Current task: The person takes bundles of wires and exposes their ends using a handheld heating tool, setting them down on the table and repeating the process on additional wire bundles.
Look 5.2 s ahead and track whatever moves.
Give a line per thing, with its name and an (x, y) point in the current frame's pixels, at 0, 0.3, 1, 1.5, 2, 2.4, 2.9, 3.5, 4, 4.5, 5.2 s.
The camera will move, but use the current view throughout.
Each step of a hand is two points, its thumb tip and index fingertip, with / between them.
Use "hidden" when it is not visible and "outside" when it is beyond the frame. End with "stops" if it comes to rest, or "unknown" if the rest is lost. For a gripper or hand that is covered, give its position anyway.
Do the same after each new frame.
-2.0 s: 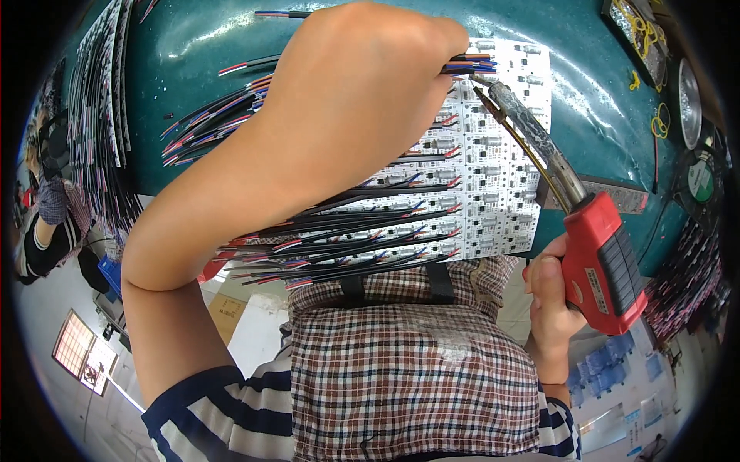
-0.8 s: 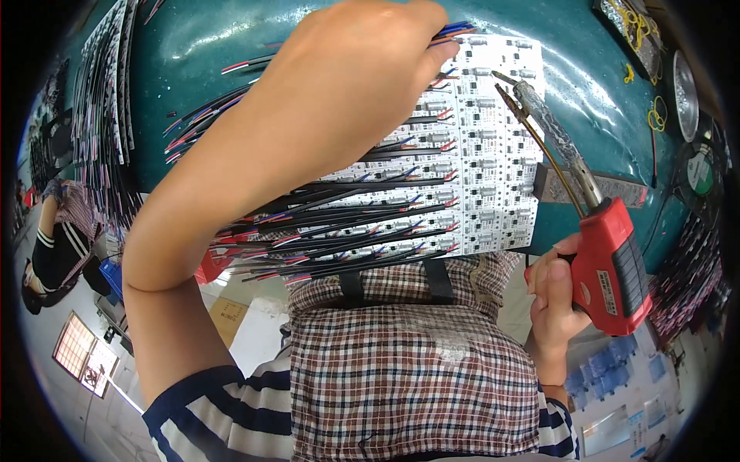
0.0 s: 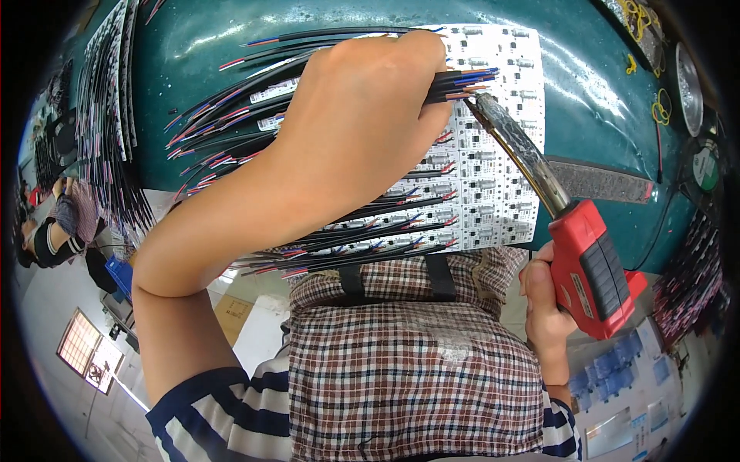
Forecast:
red soldering gun: (582, 240) (579, 237) (581, 243) (594, 249) (600, 262) (572, 258) (568, 251) (567, 256) stops
bundle of black wires with blue and brown ends: (446, 84) (455, 86) (451, 73) (454, 71) (447, 43) (436, 113) (446, 122) (439, 107) (435, 102) (433, 100) (432, 96)
left hand: (445, 95)/(423, 80) (446, 95)/(424, 81) (443, 91)/(429, 69) (448, 92)/(428, 75) (438, 70)/(435, 50) (443, 123)/(416, 113) (443, 121)/(420, 120) (435, 119)/(429, 103) (437, 119)/(431, 99) stops
right hand: (528, 263)/(542, 244) (528, 261)/(538, 246) (527, 268)/(541, 247) (543, 268)/(549, 259) (547, 278)/(553, 264) (524, 281)/(532, 264) (523, 276)/(529, 262) (522, 281)/(530, 261) (523, 278)/(529, 267) (524, 280)/(532, 267) (515, 282)/(526, 263)

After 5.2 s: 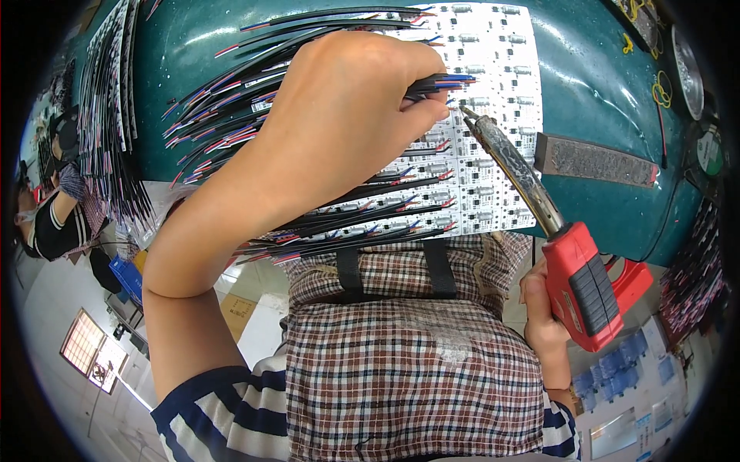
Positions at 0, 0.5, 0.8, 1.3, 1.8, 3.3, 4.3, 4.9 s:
red soldering gun: (575, 256) (580, 259) (586, 256) (587, 272) (568, 260) (565, 260) (577, 261) (563, 255)
bundle of black wires with blue and brown ends: (428, 85) (441, 98) (433, 85) (443, 73) (433, 116) (442, 99) (474, 79) (461, 108)
left hand: (433, 107)/(429, 83) (433, 112)/(420, 92) (436, 108)/(420, 87) (430, 87)/(425, 65) (430, 134)/(410, 125) (433, 115)/(427, 97) (476, 84)/(465, 65) (458, 117)/(441, 106)
right hand: (519, 278)/(530, 258) (528, 277)/(538, 263) (530, 278)/(543, 258) (537, 290)/(547, 267) (524, 278)/(527, 271) (514, 281)/(524, 264) (526, 275)/(544, 260) (509, 273)/(520, 263)

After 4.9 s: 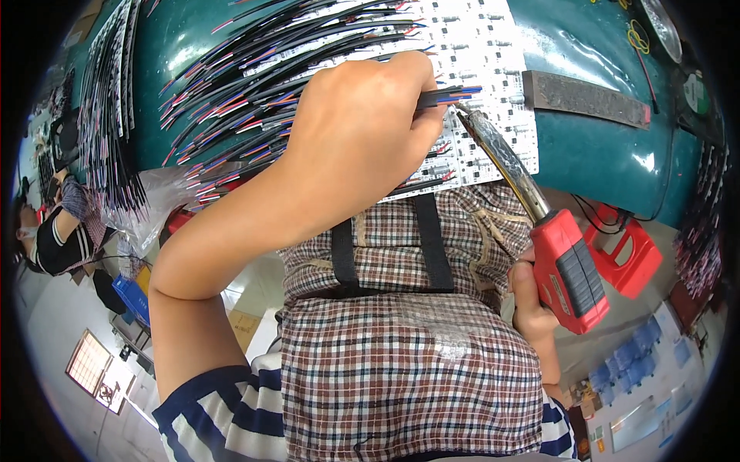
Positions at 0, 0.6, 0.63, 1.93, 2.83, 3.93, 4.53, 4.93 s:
red soldering gun: (561, 243) (573, 251) (573, 251) (589, 269) (562, 259) (579, 270) (583, 279) (564, 278)
bundle of black wires with blue and brown ends: (435, 98) (445, 102) (446, 102) (424, 44) (435, 144) (441, 136) (448, 105) (432, 159)
left hand: (433, 108)/(415, 98) (429, 108)/(414, 103) (429, 108)/(414, 103) (409, 58)/(402, 50) (424, 143)/(406, 142) (426, 143)/(413, 137) (429, 122)/(437, 98) (434, 162)/(417, 161)
right hand: (506, 267)/(517, 255) (527, 271)/(529, 265) (528, 271)/(531, 266) (539, 285)/(547, 273) (522, 281)/(526, 274) (530, 286)/(535, 283) (526, 299)/(532, 281) (519, 302)/(529, 279)

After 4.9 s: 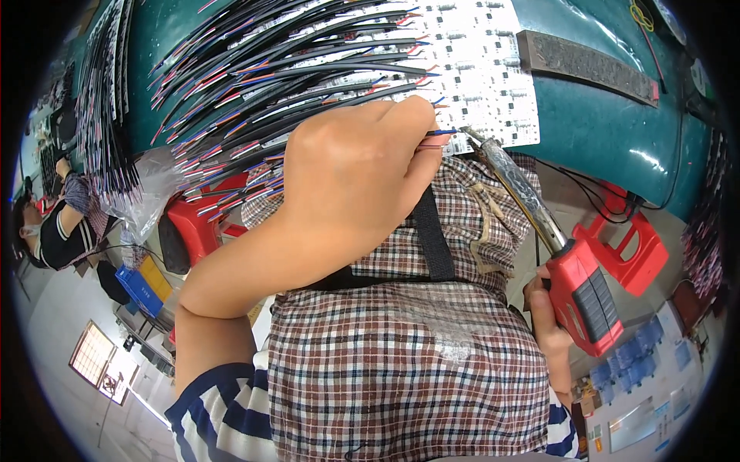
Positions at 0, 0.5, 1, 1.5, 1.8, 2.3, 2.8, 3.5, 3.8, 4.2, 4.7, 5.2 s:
red soldering gun: (575, 270) (567, 258) (574, 266) (576, 269) (596, 266) (613, 247) (627, 239) (637, 213) (642, 210) (649, 203) (661, 196) (661, 195)
bundle of black wires with blue and brown ends: (435, 134) (438, 136) (436, 128) (456, 147) (452, 144) hidden hidden hidden hidden hidden hidden hidden
left hand: (437, 137)/(419, 136) (435, 134)/(423, 135) (432, 132)/(423, 127) (421, 148)/(428, 138) (421, 142)/(425, 131) (363, 51)/(384, 32) unknown
right hand: (527, 294)/(539, 270) (514, 287)/(528, 262) (517, 290)/(531, 268) (521, 293)/(533, 272) (538, 282)/(547, 269) (568, 261)/(574, 251) (583, 254)/(591, 244) (603, 228)/(610, 222) (606, 224)/(610, 217) (611, 221)/(614, 211) (620, 212)/(623, 203) (623, 216)/(627, 205)

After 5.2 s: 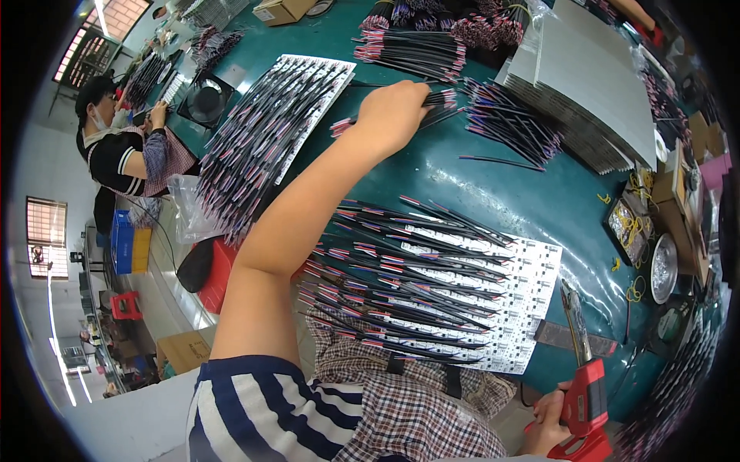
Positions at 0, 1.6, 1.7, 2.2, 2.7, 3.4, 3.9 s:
red soldering gun: (589, 379) hidden (671, 320) (608, 328) (590, 330) (595, 337) (590, 339)
bundle of black wires with red and white ends: (419, 106) (552, 236) (556, 241) (541, 223) (532, 237) stops
left hand: (429, 107)/(420, 96) (530, 246)/(533, 231) (530, 248)/(531, 234) (529, 236)/(520, 223) (521, 246)/(514, 235) (512, 254)/(511, 239) (521, 247)/(516, 238)

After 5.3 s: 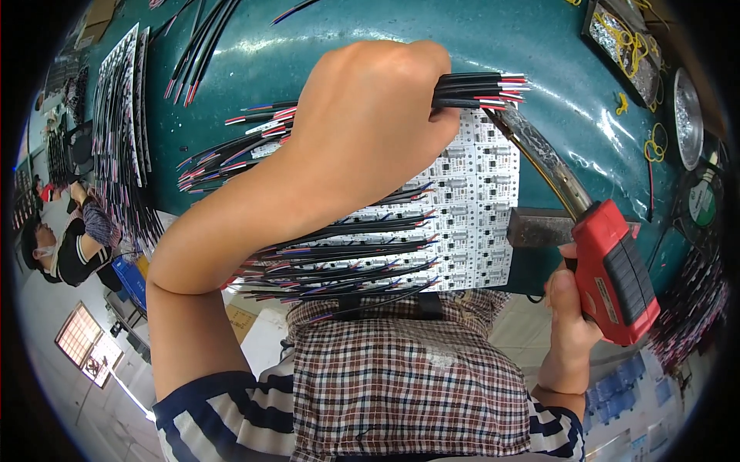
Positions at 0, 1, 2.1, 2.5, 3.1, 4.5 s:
red soldering gun: (605, 240) (616, 237) (591, 253) (586, 246) (600, 249) (599, 259)
bundle of black wires with red and white ends: (460, 90) (463, 81) (437, 117) (442, 124) (440, 118) (440, 105)
left hand: (440, 106)/(418, 98) (442, 100)/(414, 95) (449, 130)/(416, 119) (445, 130)/(416, 127) (445, 129)/(420, 121) (448, 125)/(430, 112)
right hand: (551, 274)/(570, 248) (559, 266)/(576, 251) (540, 284)/(556, 263) (532, 285)/(547, 262) (552, 282)/(568, 258) (552, 289)/(563, 273)

